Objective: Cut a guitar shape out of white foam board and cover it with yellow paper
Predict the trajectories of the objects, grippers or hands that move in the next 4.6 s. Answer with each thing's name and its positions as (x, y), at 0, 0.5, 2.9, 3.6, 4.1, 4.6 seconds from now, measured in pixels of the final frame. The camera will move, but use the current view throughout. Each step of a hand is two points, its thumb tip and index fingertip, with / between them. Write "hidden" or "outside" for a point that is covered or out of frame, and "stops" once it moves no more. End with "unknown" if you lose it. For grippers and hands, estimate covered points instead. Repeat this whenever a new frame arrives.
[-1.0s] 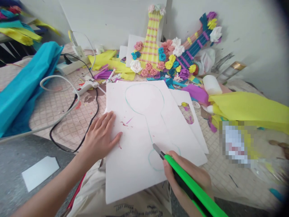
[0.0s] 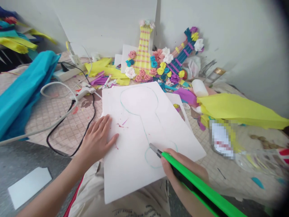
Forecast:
green utility knife: (194, 182) (196, 185) (188, 150) (200, 122) (193, 124) (189, 131)
white foam board with guitar outline: (144, 136) (147, 133) hidden (133, 93) (133, 107) (133, 107)
right hand: (166, 160)/(163, 156) (170, 166)/(169, 157) (154, 128)/(151, 127) (182, 114)/(179, 113) (166, 121)/(164, 119) (161, 127)/(158, 127)

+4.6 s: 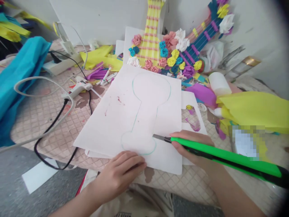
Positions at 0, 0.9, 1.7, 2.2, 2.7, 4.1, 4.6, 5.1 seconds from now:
green utility knife: (219, 156) (217, 166) (219, 176) (221, 181) (220, 193) outside outside outside
left hand: (136, 171)/(147, 167) (145, 165)/(148, 165) (146, 165)/(146, 167) (146, 164)/(147, 168) (145, 164)/(146, 169) (147, 166)/(148, 171) (149, 167)/(150, 172) (121, 161)/(125, 151)
right hand: (174, 142)/(170, 140) (170, 145)/(166, 144) (171, 148)/(169, 148) (173, 151)/(170, 151) (175, 156)/(172, 155) (172, 171)/(171, 170) (173, 175)/(171, 174) (197, 165)/(193, 164)

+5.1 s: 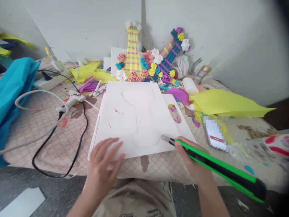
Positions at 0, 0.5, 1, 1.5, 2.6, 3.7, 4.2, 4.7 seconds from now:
green utility knife: (212, 164) (227, 149) (214, 136) (193, 116) (192, 120) (189, 129) (187, 132) (187, 137)
white foam board with guitar outline: (132, 118) (148, 119) (125, 107) (127, 112) stops
left hand: (120, 155)/(123, 145) (115, 141)/(109, 128) (116, 144)/(117, 135) (111, 145)/(108, 154) (134, 170)/(142, 148) stops
right hand: (176, 144)/(175, 145) (195, 136)/(194, 134) (187, 124)/(185, 124) (173, 111)/(172, 111) (172, 114)/(172, 116) (173, 117)/(171, 122) (172, 119)/(169, 124) (171, 122)/(169, 127)

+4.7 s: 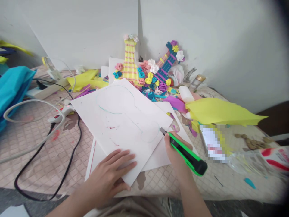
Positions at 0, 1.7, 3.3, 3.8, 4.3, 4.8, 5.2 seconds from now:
green utility knife: (184, 151) hidden hidden hidden (205, 179) (209, 188) (205, 165)
white foam board with guitar outline: (123, 122) (127, 127) (124, 128) (123, 128) (125, 128) (126, 128) (120, 129)
left hand: (130, 189)/(138, 165) (170, 194)/(165, 167) (168, 193)/(164, 168) (167, 191)/(164, 169) (164, 194)/(164, 170) (161, 190)/(162, 169) (163, 188)/(162, 166)

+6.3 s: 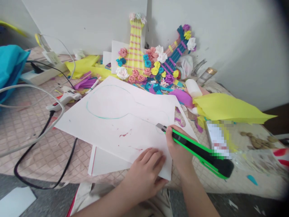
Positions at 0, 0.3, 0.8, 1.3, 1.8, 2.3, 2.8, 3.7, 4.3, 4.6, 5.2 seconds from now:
green utility knife: (196, 149) (195, 149) (196, 150) (189, 153) (188, 155) (189, 160) (193, 164) (202, 160) (204, 183) (218, 168) (220, 162)
white foam board with guitar outline: (122, 121) (122, 121) (122, 121) (122, 121) (122, 121) (122, 121) (122, 121) (126, 121) (123, 127) (130, 136) (133, 135)
left hand: (168, 182)/(167, 159) (168, 182)/(167, 159) (168, 182)/(167, 159) (169, 180)/(167, 159) (168, 180)/(168, 159) (167, 181)/(167, 159) (167, 182)/(167, 159) (168, 183)/(167, 160) (141, 199)/(151, 163) outside/(155, 179) (102, 144)/(78, 128)
right hand: (170, 127)/(167, 134) (169, 127)/(167, 134) (169, 127)/(168, 135) (166, 129)/(166, 141) (165, 131)/(165, 141) (166, 135)/(165, 140) (167, 138)/(166, 140) (172, 139)/(174, 146) (171, 152)/(170, 148) (180, 139)/(178, 136) (196, 143)/(192, 152)

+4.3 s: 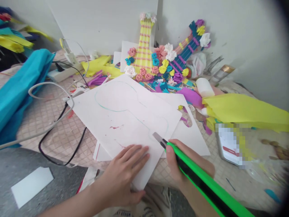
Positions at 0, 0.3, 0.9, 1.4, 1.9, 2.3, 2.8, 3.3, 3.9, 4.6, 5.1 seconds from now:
green utility knife: (199, 178) (219, 169) (225, 165) (238, 176) (220, 167) (183, 167) (182, 168) (180, 167) (170, 167) (168, 172) (177, 175)
white foam board with guitar outline: (126, 122) (132, 130) (136, 131) (149, 129) (143, 115) stops
left hand: (138, 188)/(150, 157) (141, 213)/(152, 171) (106, 134)/(88, 118) (110, 119)/(101, 102) (123, 147)/(130, 130) (138, 163)/(144, 146) (143, 162)/(147, 145) stops
right hand: (169, 146)/(168, 142) (180, 135)/(179, 133) (199, 143)/(195, 151) (222, 159)/(213, 156) (192, 141)/(187, 141) (165, 140)/(165, 140) (166, 144)/(166, 142) (163, 141)/(163, 140) (159, 138)/(156, 139) (157, 145)/(158, 142) (160, 147)/(159, 143)

